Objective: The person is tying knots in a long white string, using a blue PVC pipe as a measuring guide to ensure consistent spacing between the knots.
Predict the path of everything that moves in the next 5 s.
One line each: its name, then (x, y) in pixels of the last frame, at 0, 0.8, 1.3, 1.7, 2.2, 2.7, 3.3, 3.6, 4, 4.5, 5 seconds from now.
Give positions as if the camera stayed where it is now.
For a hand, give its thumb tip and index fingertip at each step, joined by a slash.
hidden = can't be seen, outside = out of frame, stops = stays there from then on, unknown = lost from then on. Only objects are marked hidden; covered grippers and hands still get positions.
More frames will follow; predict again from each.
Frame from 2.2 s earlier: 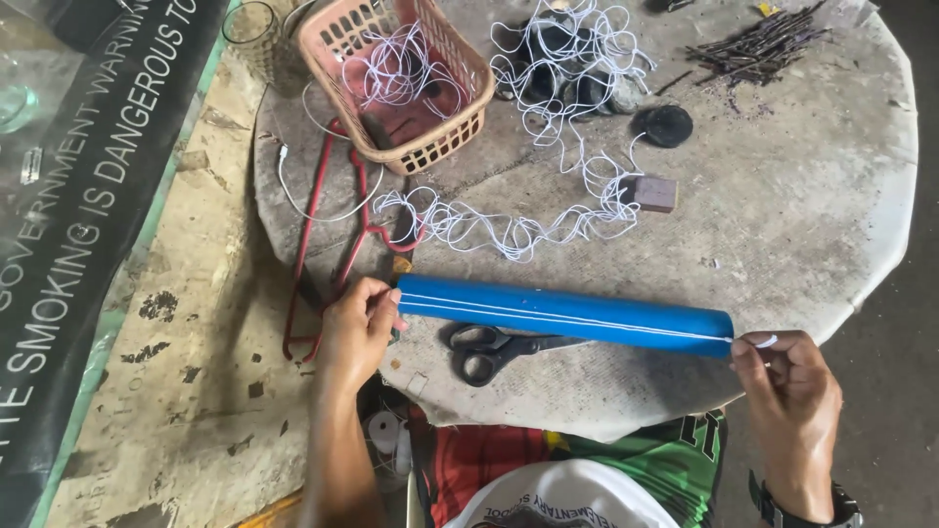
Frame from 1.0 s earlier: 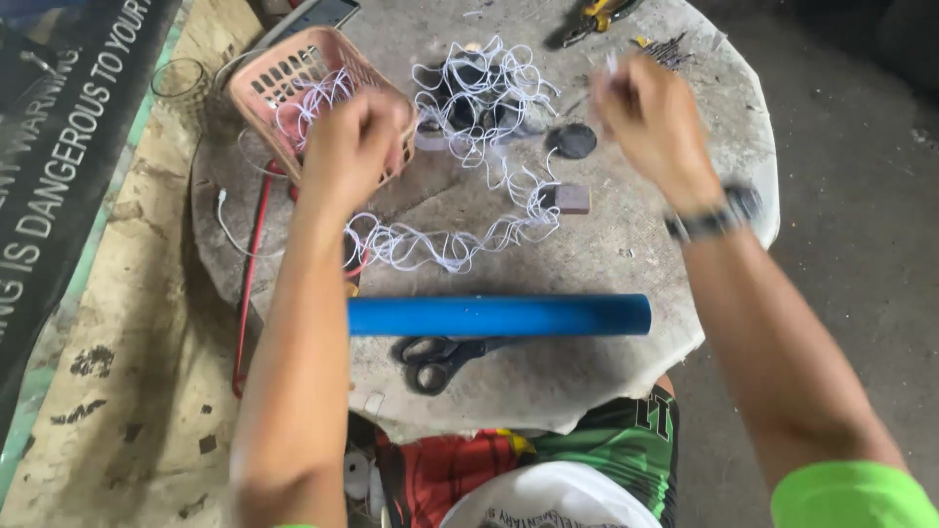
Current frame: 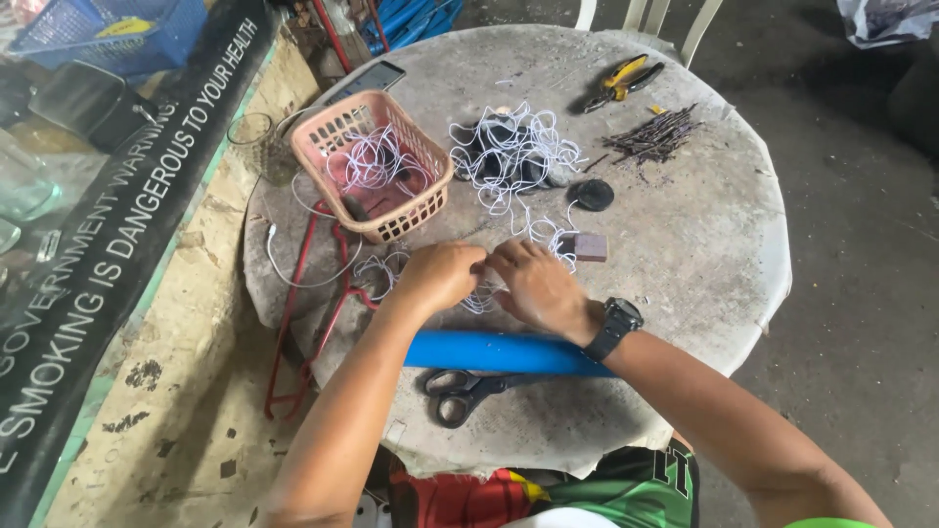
white string: (481, 282) (264, 132) (56, 79) (544, 343) (577, 325) (637, 321) (503, 283) (503, 311) (494, 261) (588, 326) (588, 332)
left hand: (477, 273)/(474, 277) (82, 5)/outside (47, 115)/(88, 118) (525, 313)/(523, 315) (540, 335)/(535, 349) (510, 362)/(506, 362) (265, 271)/(267, 247) (204, 279)/(199, 262) (511, 282)/(528, 268) (588, 338)/(581, 332) (584, 327)/(580, 324)
right hand: (495, 291)/(484, 267) (511, 284)/(503, 276) (505, 260)/(494, 246) (556, 356)/(561, 327) (637, 318)/(610, 316) (830, 255)/(847, 231) (755, 281)/(756, 263) (828, 290)/(836, 257) (611, 326)/(599, 318) (644, 316)/(634, 305) (645, 303)/(642, 292)

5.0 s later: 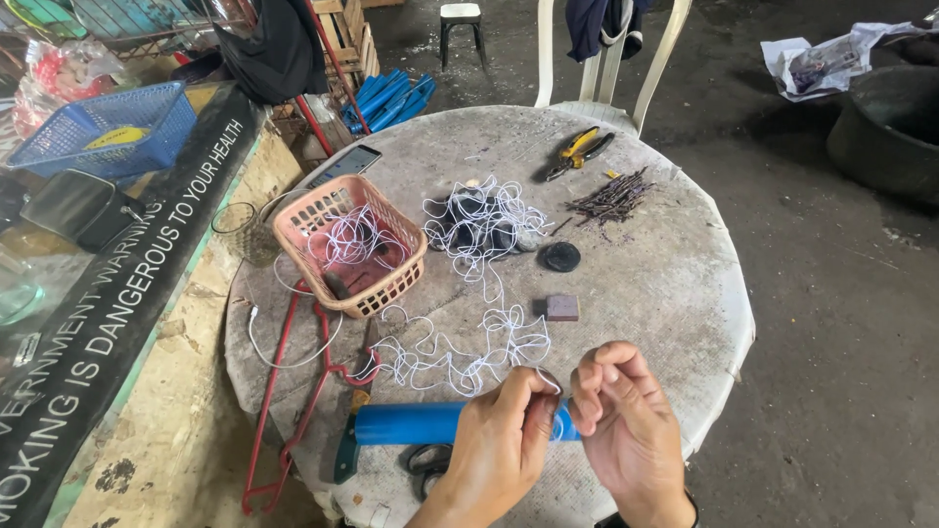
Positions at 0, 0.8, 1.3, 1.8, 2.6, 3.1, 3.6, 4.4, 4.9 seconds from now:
white string: (555, 403) (528, 376) (645, 354) (539, 416) (564, 374) (586, 403) (533, 397) (538, 425) (549, 440)
left hand: (549, 400)/(546, 396) (527, 381)/(524, 378) (349, 348)/(357, 354) (516, 408)/(520, 419) (458, 350)/(460, 347) (319, 342)/(335, 324) (184, 386)/(207, 360) (133, 431)/(123, 408) (193, 406)/(174, 383)
right hand: (605, 371)/(601, 361) (538, 383)/(525, 374) (711, 326)/(696, 339) (558, 423)/(556, 411) (716, 438)/(696, 421) (909, 466)/(865, 450) (861, 364)/(860, 363) (938, 405)/outside unknown

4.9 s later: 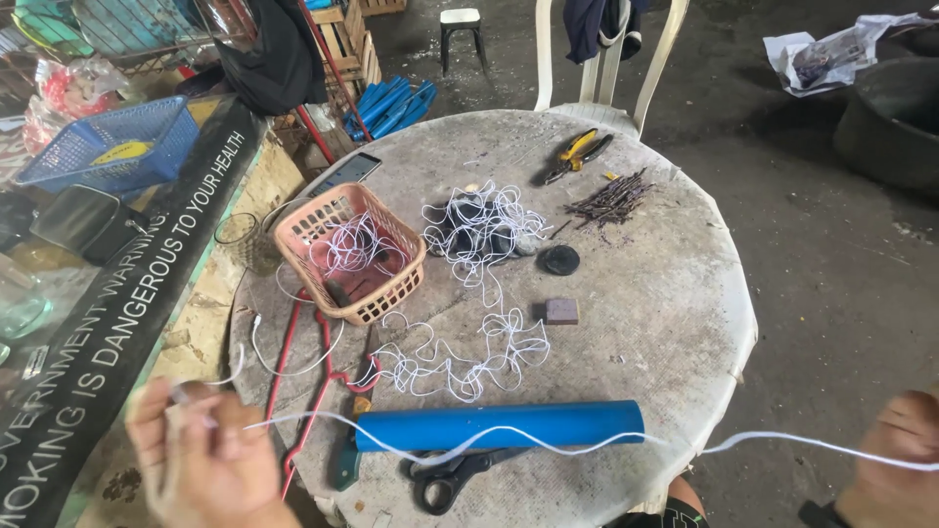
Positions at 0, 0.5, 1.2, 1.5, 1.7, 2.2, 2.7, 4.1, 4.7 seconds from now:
white string: (550, 443) (575, 458) (581, 432) (579, 444) (587, 442) (587, 420) (578, 420) (613, 413) (563, 419)
left hand: (200, 411)/(181, 389) (548, 411)/(560, 383) (570, 427)/(566, 397) (565, 418)/(547, 411) (569, 419)/(554, 421) (532, 421)/(522, 436) (523, 442)/(520, 450) (507, 439)/(501, 449) (347, 420)/(356, 429)

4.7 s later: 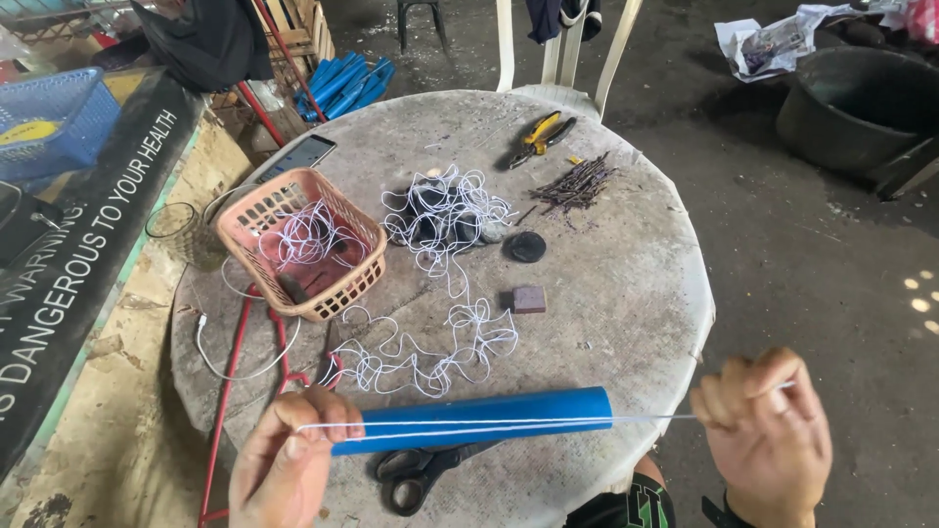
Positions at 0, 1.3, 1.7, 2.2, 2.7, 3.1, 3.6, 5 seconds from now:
white string: (536, 422) (478, 427) (468, 427) (470, 425) (467, 426) (467, 425) (464, 425) (544, 389)
left hand: (302, 439)/(313, 446) (328, 436)/(324, 438) (313, 436)/(312, 440) (308, 437)/(314, 440) (309, 438)/(317, 439) (306, 438)/(315, 439) (306, 439)/(314, 441) (550, 454)/(548, 450)
right hand: (765, 396)/(744, 402) (623, 429)/(624, 418) (622, 426)/(619, 410) (619, 419)/(615, 414) (620, 416)/(615, 412) (620, 413)/(614, 412) (616, 418)/(614, 413) (561, 431)/(546, 420)

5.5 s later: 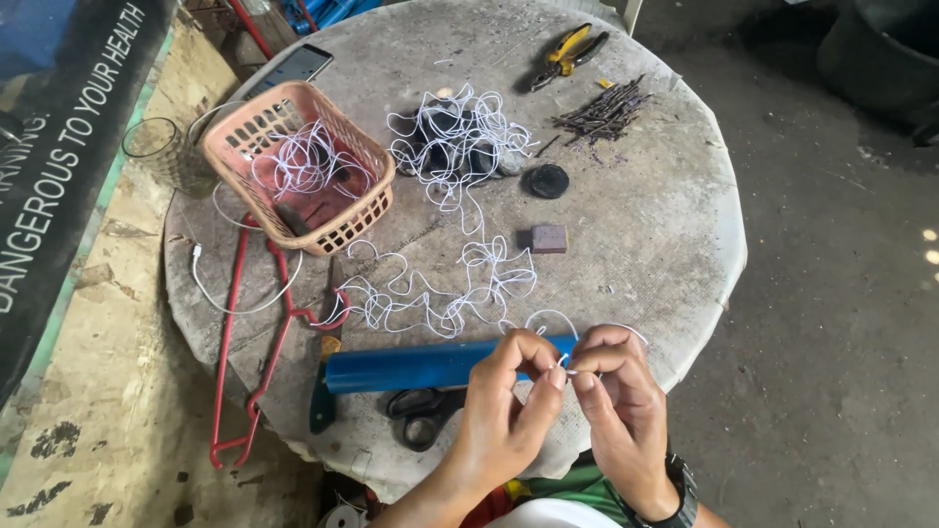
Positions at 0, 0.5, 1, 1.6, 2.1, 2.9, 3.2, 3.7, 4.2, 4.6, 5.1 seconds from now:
white string: (560, 340) (580, 342) (577, 338) (561, 330) (561, 327) (547, 343) (547, 358) (524, 360) (485, 366) (482, 365) (486, 220)
left hand: (559, 370)/(548, 376) (571, 369)/(571, 361) (561, 366)/(554, 370) (546, 354)/(545, 363) (544, 348)/(538, 353) (535, 359)/(526, 365) (530, 356)/(514, 363) (396, 374)/(389, 367) (325, 385)/(323, 389) (316, 372)/(315, 382) (312, 220)/(312, 234)
right hand: (583, 373)/(570, 377) (595, 376)/(582, 374) (583, 366)/(573, 361) (572, 352)/(566, 350) (561, 349)/(560, 350) (570, 362)/(565, 371) (570, 373)/(567, 386) (673, 357)/(663, 361) (649, 364)/(650, 356) (651, 366)/(651, 357) (663, 159)/(655, 162)

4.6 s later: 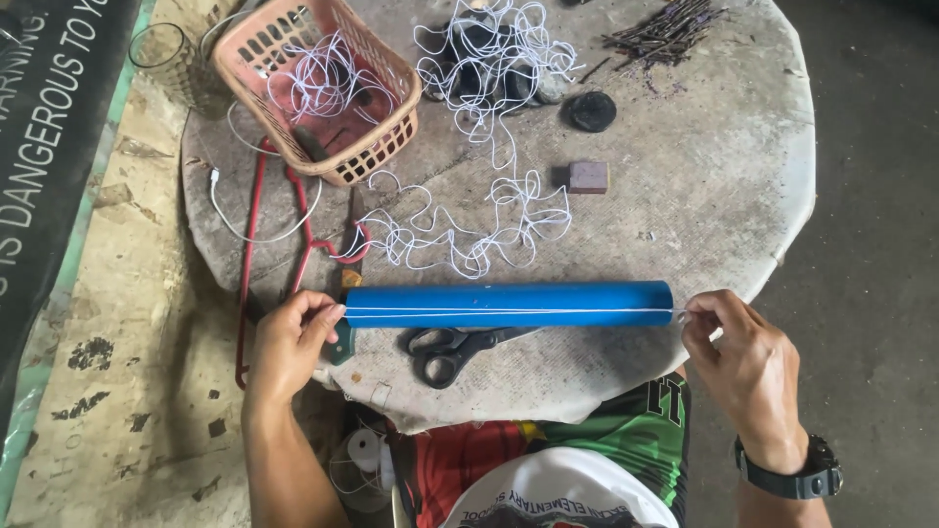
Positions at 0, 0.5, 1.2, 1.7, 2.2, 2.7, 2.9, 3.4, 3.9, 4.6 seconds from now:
white string: (511, 311) (531, 147) hidden hidden hidden hidden hidden hidden hidden hidden
white string: hidden hidden (449, 227) (510, 273) (602, 342) (617, 367) (617, 350) (625, 299) (624, 306) (584, 308)
left hand: (339, 307)/(339, 318) (333, 140)/(334, 157) (416, 187)/(420, 195) outside (563, 389)/(543, 403) (592, 388)/(561, 404) (518, 383)/(503, 382) (366, 324)/(363, 317) (234, 331)/(243, 309) (346, 295)/(286, 233)
right hand: (695, 323)/(697, 313) (757, 76)/(746, 80) (494, 268)/(468, 259) (498, 262)/(467, 243) (616, 353)/(593, 357) (630, 369)/(608, 369) (762, 315)/(743, 314) outside outside (813, 287)/(794, 278)

